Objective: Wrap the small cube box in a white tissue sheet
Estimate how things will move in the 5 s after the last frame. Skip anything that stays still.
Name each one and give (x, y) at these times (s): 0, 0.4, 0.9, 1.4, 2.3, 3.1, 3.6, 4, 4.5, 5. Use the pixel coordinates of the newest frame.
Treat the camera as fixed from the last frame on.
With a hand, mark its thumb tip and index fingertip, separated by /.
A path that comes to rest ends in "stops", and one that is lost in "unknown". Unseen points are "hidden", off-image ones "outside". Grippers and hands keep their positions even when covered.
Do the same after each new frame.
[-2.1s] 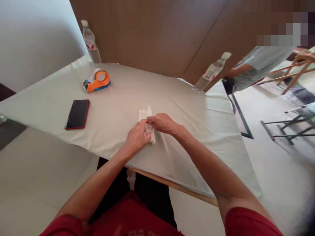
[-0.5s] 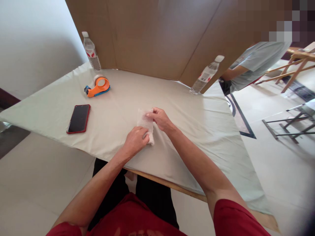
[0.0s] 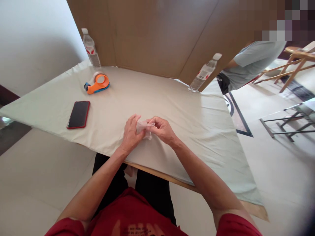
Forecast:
white tissue sheet: (144, 128) (142, 135) (145, 128) (144, 122) stops
small cream cube box: (145, 132) (142, 136) (146, 131) (144, 126) (143, 126) (143, 125) stops
left hand: (143, 129)/(141, 118) (140, 139)/(143, 130) (144, 132)/(142, 127) (144, 117)/(144, 117) (143, 123)/(141, 110) (143, 121)/(144, 116) (142, 120)/(143, 116) (141, 120)/(143, 113) (141, 120)/(142, 113) (138, 119)/(140, 112)
right hand: (146, 127)/(150, 127) (147, 137)/(148, 139) (148, 125)/(150, 126) (145, 123)/(147, 113) (145, 122)/(148, 113) (143, 116)/(143, 119) (144, 118)/(140, 119) (143, 119)/(141, 120) (150, 120)/(147, 115) (141, 129)/(146, 113)

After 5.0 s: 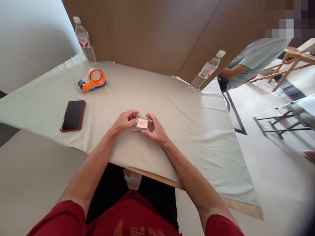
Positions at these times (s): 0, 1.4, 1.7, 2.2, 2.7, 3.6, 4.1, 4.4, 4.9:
white tissue sheet: (142, 125) (141, 127) (141, 127) (142, 126) (141, 125) (140, 127) (144, 120) (144, 120) (147, 117)
small cream cube box: (142, 125) (142, 127) (142, 127) (141, 126) (139, 131) stops
left hand: (138, 121)/(139, 113) (136, 120)/(139, 114) (134, 118)/(137, 113) (141, 127)/(144, 119) (140, 124)/(141, 105) (136, 119)/(141, 115) (142, 120)/(136, 118) (135, 119)/(134, 118) (130, 115)/(127, 106)
right hand: (141, 131)/(146, 113) (153, 122)/(150, 118) (149, 125)/(148, 122) (145, 119)/(143, 121) (150, 104)/(149, 107) (147, 119)/(150, 123) (152, 113)/(150, 115) (155, 112)/(152, 113) (164, 114)/(165, 114)

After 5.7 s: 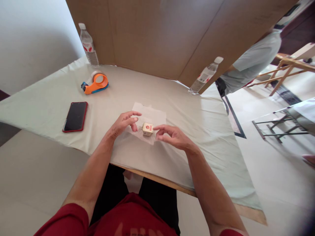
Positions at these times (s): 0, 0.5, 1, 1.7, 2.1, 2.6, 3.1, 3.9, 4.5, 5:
white tissue sheet: (148, 123) (148, 129) (148, 127) (148, 127) (148, 127) (148, 127) (148, 127) (148, 127) (152, 128) (150, 129)
small cream cube box: (148, 129) (148, 129) (180, 125) (180, 126) (178, 126) (147, 126) (146, 127) (145, 127) (149, 127) (149, 127)
left hand: (138, 118)/(141, 115) (142, 133)/(146, 117) (145, 140)/(147, 119) (143, 140)/(143, 119) (143, 141)/(144, 120) (142, 141)/(143, 116) (142, 140)/(143, 116) (127, 152)/(135, 138) (138, 126)/(138, 127) (144, 125)/(141, 127)
right hand: (157, 137)/(152, 131) (148, 133)/(147, 123) (169, 125)/(172, 114) (147, 146)/(148, 125) (175, 129)/(177, 119) (145, 131)/(142, 121) (143, 131)/(142, 120) (145, 132)/(144, 119) (154, 131)/(150, 119) (151, 125)/(154, 127)

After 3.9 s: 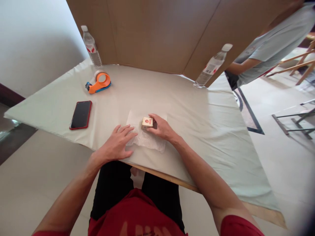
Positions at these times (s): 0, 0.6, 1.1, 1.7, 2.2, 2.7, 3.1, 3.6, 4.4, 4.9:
white tissue sheet: (147, 130) (151, 123) (149, 125) (148, 127) (141, 127) (138, 126) (146, 119) (153, 118) (157, 121) (152, 119)
small cream cube box: (147, 123) (149, 123) (149, 123) (149, 129) hidden hidden hidden hidden (151, 129) (151, 129)
left hand: (130, 149)/(137, 135) (140, 123)/(140, 124) (145, 121)/(143, 123) (145, 124)/(142, 126) (132, 124)/(132, 122) (133, 125)/(129, 122) (140, 123)/(139, 124) (144, 128)/(147, 128) (148, 127)/(149, 127) (147, 128)/(148, 128)
right hand: (147, 129)/(146, 116) (155, 127)/(151, 115) (152, 122)/(155, 124) (149, 126)/(148, 126) (141, 130)/(143, 127) (141, 130)/(142, 127) (140, 129)/(140, 123) (148, 129)/(142, 114) (158, 128)/(165, 119) (158, 125)/(161, 115)

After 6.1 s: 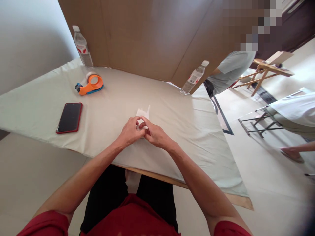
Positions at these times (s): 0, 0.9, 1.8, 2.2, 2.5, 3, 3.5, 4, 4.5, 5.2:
white tissue sheet: (143, 120) (143, 122) (143, 122) (145, 122) (144, 127) (143, 134) (141, 126) (140, 123) (140, 124) (140, 126)
left hand: (143, 130)/(142, 120) (143, 131)/(146, 128) (143, 130)/(146, 128) (142, 129)/(140, 117) (144, 130)/(142, 123) (139, 133)/(142, 129) (140, 126)/(138, 127) (142, 126)/(137, 114) stops
right hand: (144, 133)/(138, 118) (148, 122)/(146, 122) (143, 113)/(145, 115) (146, 115)/(148, 116) (146, 126)/(146, 127) (144, 139)/(141, 134) (144, 124)/(144, 124) (145, 117)/(143, 118) (144, 120)/(142, 119) (146, 119)/(144, 117)

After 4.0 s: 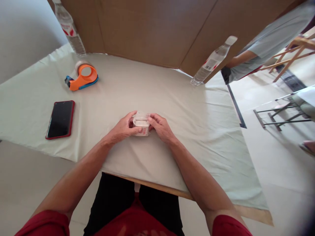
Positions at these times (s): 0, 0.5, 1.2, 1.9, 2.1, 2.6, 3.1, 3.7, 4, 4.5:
white tissue sheet: (141, 124) (141, 126) (142, 127) (142, 129) stops
left hand: (143, 129)/(138, 112) (144, 130)/(138, 110) (144, 130)/(139, 111) (143, 128)/(141, 117) (142, 126)/(139, 114) (140, 126)/(140, 123) (141, 127)/(140, 122) (141, 133)/(141, 127) (142, 133)/(141, 127) (142, 132)/(139, 127)
right hand: (147, 118)/(144, 118) (146, 121)/(143, 120) (148, 119)/(146, 115) (142, 130)/(141, 124) (143, 128)/(142, 120) (146, 122)/(144, 118) (142, 118)/(142, 121) (142, 119)/(143, 123) (142, 121)/(141, 124) (143, 126)/(141, 129)

